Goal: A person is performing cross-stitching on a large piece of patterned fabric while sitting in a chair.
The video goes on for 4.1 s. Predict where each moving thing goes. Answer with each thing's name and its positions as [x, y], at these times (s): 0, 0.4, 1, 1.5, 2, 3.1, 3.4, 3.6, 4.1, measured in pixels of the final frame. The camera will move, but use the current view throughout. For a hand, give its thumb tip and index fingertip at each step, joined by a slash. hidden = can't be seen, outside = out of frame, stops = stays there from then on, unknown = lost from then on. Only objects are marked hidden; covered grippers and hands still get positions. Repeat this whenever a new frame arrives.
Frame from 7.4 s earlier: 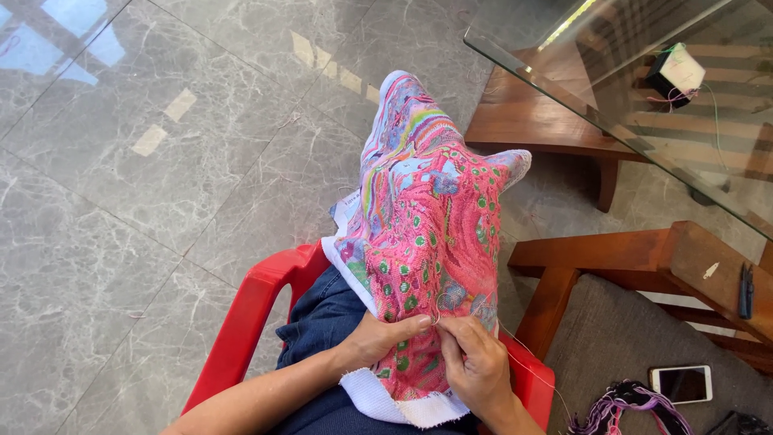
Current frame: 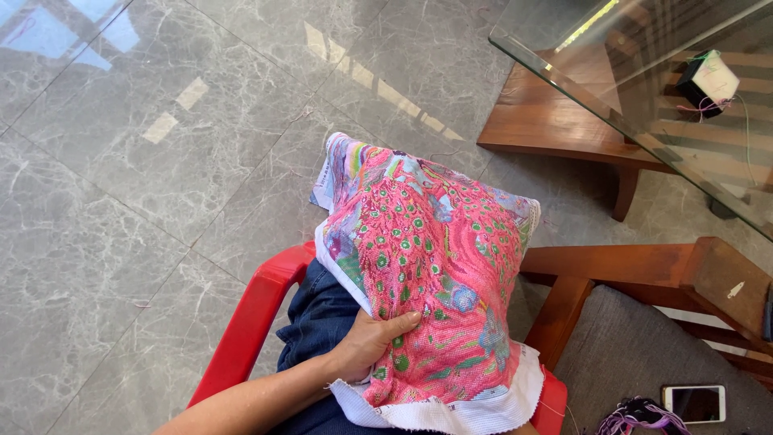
pink patterned cross-stitch fabric: [429, 278] [429, 278] [428, 277] [430, 278] [430, 274] [436, 260] [441, 266] [442, 269] [436, 258]
needle with pink thread: hidden hidden hidden hidden [474, 345] [602, 369] [647, 378] [439, 309] [492, 236]
left hand: [417, 315]/[409, 280] [418, 315]/[412, 278] [419, 318]/[414, 279] [421, 317]/[413, 278] [427, 323]/[425, 290] [403, 321]/[412, 277] [423, 338]/[430, 298] [424, 329]/[437, 288] [422, 323]/[428, 276]

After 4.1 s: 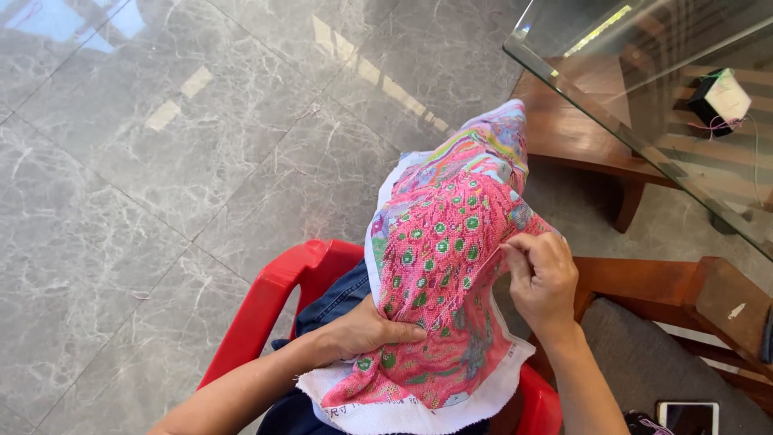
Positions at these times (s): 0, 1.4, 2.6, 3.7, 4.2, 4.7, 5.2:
pink patterned cross-stitch fabric: [441, 268] [448, 264] [448, 264] [448, 271] [450, 280] [455, 267] [456, 260]
needle with pink thread: [498, 249] [443, 323] [438, 324] hidden hidden hidden [472, 331]
left hand: [425, 334]/[431, 285] [434, 327]/[438, 296] [436, 330]/[443, 300] [452, 339]/[458, 305] [454, 343]/[460, 311] [465, 324]/[471, 305] [460, 329]/[466, 313]
right hand: [504, 246]/[509, 249] [450, 332]/[445, 322] [436, 331]/[444, 325] unknown

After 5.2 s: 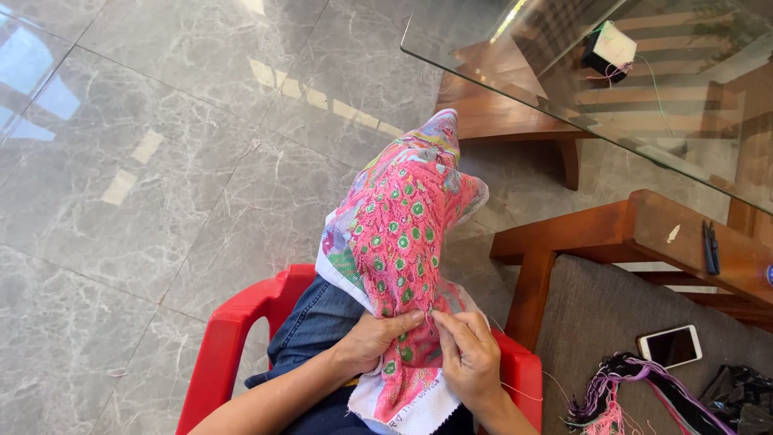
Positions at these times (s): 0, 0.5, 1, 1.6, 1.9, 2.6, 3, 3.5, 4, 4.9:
pink patterned cross-stitch fabric: [405, 251] [403, 253] [403, 252] [402, 252] [402, 249] [400, 249] [398, 250] [392, 250] [392, 252] [379, 252]
needle with pink thread: [431, 314] [429, 315] [429, 314] [429, 313] [427, 314] [422, 317] [417, 318] [426, 321] [398, 317] [498, 243]
left hand: [422, 316]/[427, 299] [422, 317]/[428, 298] [423, 317]/[426, 294] [424, 314]/[422, 295] [420, 314]/[426, 301] [417, 318]/[431, 309] [412, 321]/[427, 308] [413, 339]/[421, 305] [407, 331]/[406, 298] [347, 311]/[353, 271]
right hand: [438, 327]/[435, 312] [438, 324]/[433, 310] [440, 321]/[433, 311] [435, 318]/[433, 310] [433, 322]/[431, 314] [429, 322]/[425, 317] [420, 321]/[421, 317] [428, 323]/[429, 325] [402, 324]/[404, 307] [470, 172]/[470, 160]

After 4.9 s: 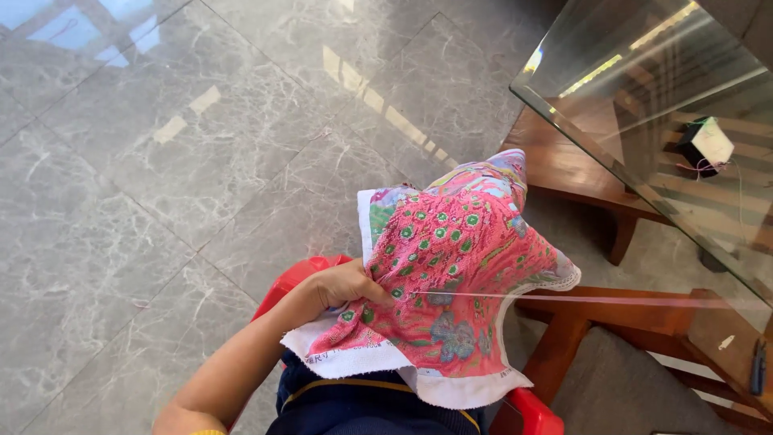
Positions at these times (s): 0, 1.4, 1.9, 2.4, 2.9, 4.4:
needle with pink thread: [580, 300] [435, 321] [439, 319] [437, 320] [439, 320] [437, 327]
left hand: [401, 317]/[412, 280] [430, 323]/[440, 301] [430, 328]/[442, 296] [429, 328]/[442, 296] [432, 327]/[441, 296] [430, 332]/[445, 312]
right hand: [570, 224]/[573, 214] [448, 326]/[441, 320] [445, 332]/[443, 319] [449, 332]/[442, 319] [446, 330]/[442, 320] [440, 333]/[440, 329]

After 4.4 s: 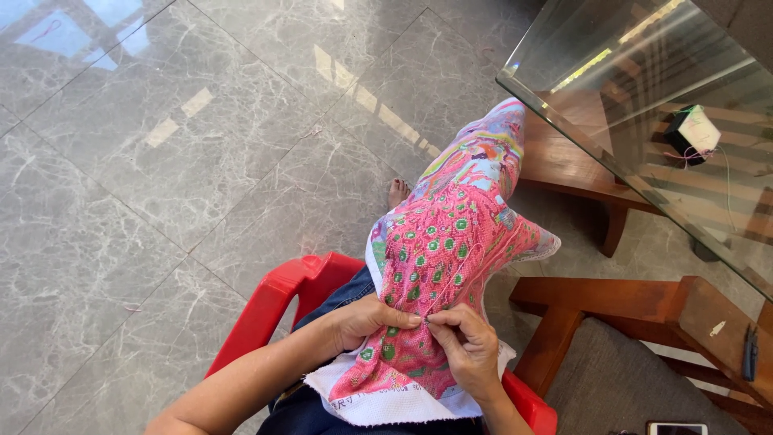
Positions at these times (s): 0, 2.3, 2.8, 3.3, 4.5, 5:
pink patterned cross-stitch fabric: [442, 256] [440, 267] [438, 272] [436, 275] [488, 363] outside
needle with pink thread: [428, 318] [499, 366] hidden hidden hidden hidden
left hand: [420, 323]/[435, 303] [428, 335]/[435, 296] [430, 333]/[436, 294] [415, 311]/[410, 287] outside unknown
right hand: [431, 324]/[431, 320] [598, 427]/outside unknown

